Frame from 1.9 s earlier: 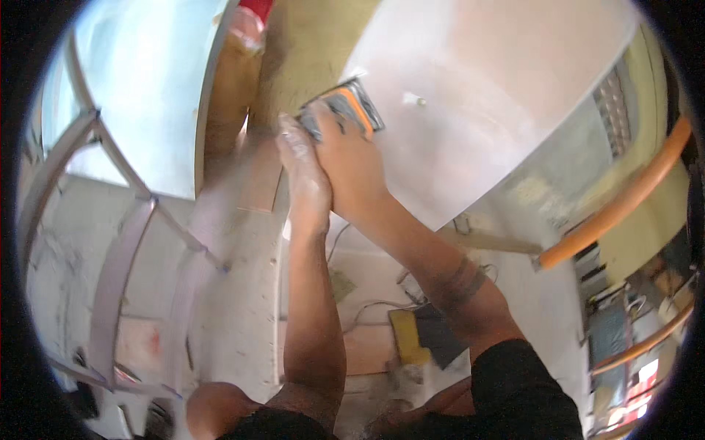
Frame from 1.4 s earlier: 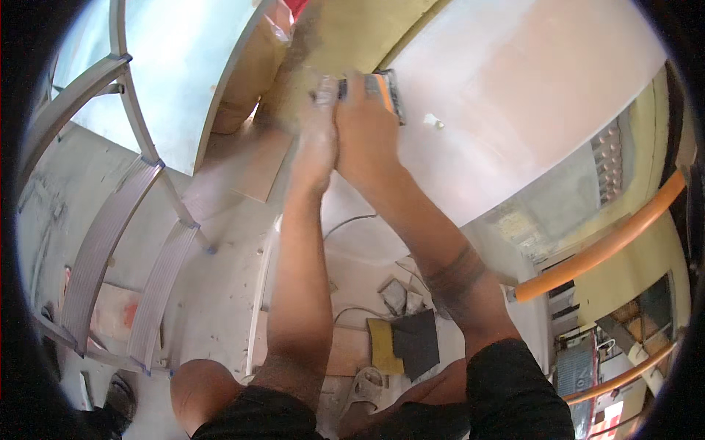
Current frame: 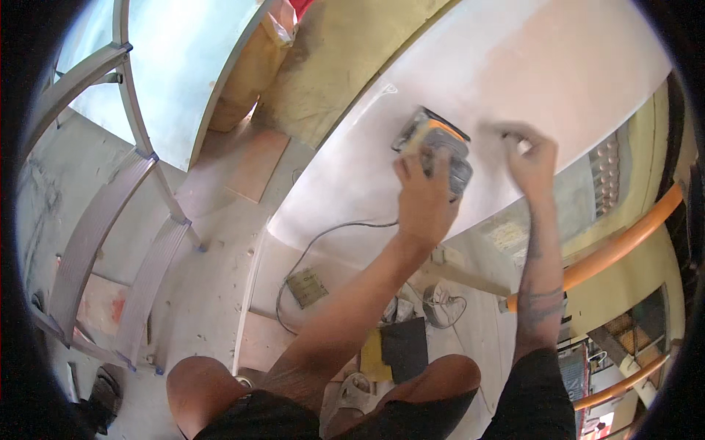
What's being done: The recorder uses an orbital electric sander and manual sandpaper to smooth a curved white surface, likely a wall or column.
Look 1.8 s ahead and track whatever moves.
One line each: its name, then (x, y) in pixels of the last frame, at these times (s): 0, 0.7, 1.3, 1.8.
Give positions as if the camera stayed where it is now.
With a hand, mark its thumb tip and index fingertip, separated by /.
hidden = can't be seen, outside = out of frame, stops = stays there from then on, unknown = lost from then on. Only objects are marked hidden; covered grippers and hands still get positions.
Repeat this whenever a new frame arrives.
gray and orange electric sander: (437, 150) (405, 146) (390, 116) (401, 113)
left hand: (456, 187)/(439, 147) (420, 168)/(397, 143) (399, 131)/(366, 105) (412, 135)/(384, 103)
right hand: (508, 138)/(498, 128) (518, 16)/outside stops

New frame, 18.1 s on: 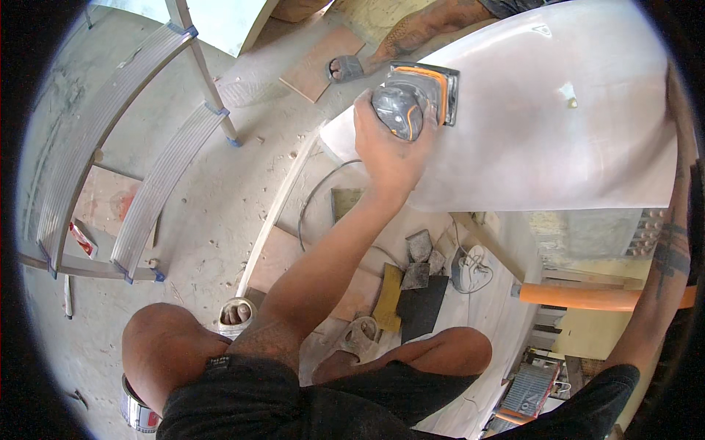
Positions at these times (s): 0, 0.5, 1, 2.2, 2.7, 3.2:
gray and orange electric sander: (412, 101) (408, 72) (412, 75) (448, 22) (473, 15) (472, 20)
left hand: (426, 110)/(376, 94) (424, 71)/(371, 69) (432, 75)/(379, 66) (459, 2)/(432, 13) outside/(447, 2) outside/(444, 5)

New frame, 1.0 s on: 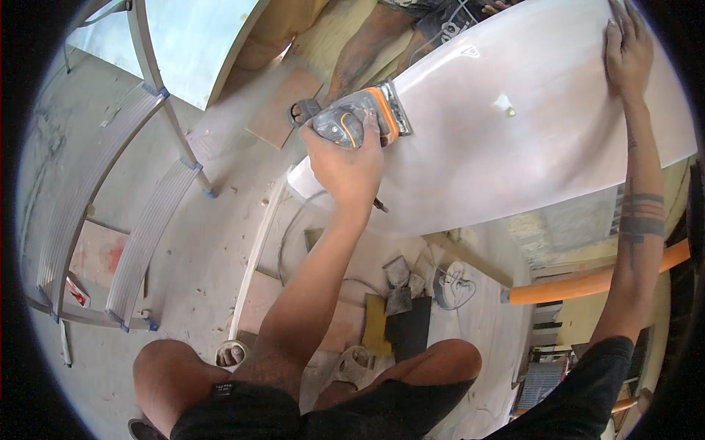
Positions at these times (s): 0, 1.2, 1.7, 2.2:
gray and orange electric sander: (359, 118) (387, 62) (408, 50) (408, 56)
left hand: (377, 115)/(330, 114) (394, 41)/(372, 56) (412, 28)/(385, 42) (417, 34)/(382, 46)

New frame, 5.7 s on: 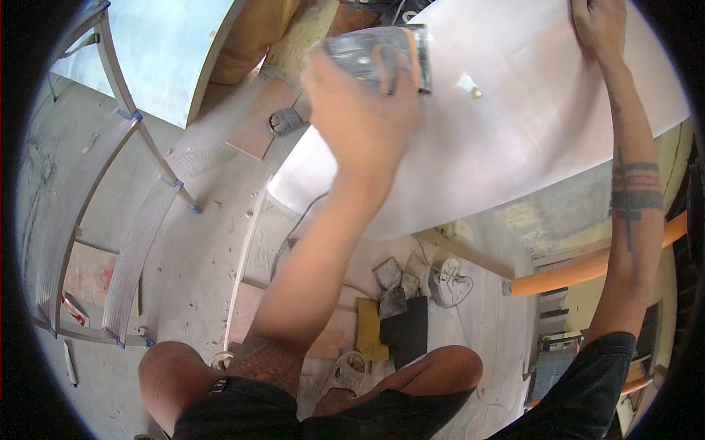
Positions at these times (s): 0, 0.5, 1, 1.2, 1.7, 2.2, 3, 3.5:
gray and orange electric sander: (377, 62) (359, 61) (443, 110) (404, 80) (430, 102) (403, 70) (453, 97) (376, 62)
left hand: (401, 61)/(333, 48) (378, 58)/(314, 52) (459, 156)/(443, 104) (424, 109)/(375, 74) (446, 138)/(409, 95) (428, 92)/(377, 55) (454, 140)/(457, 96) (404, 72)/(345, 41)

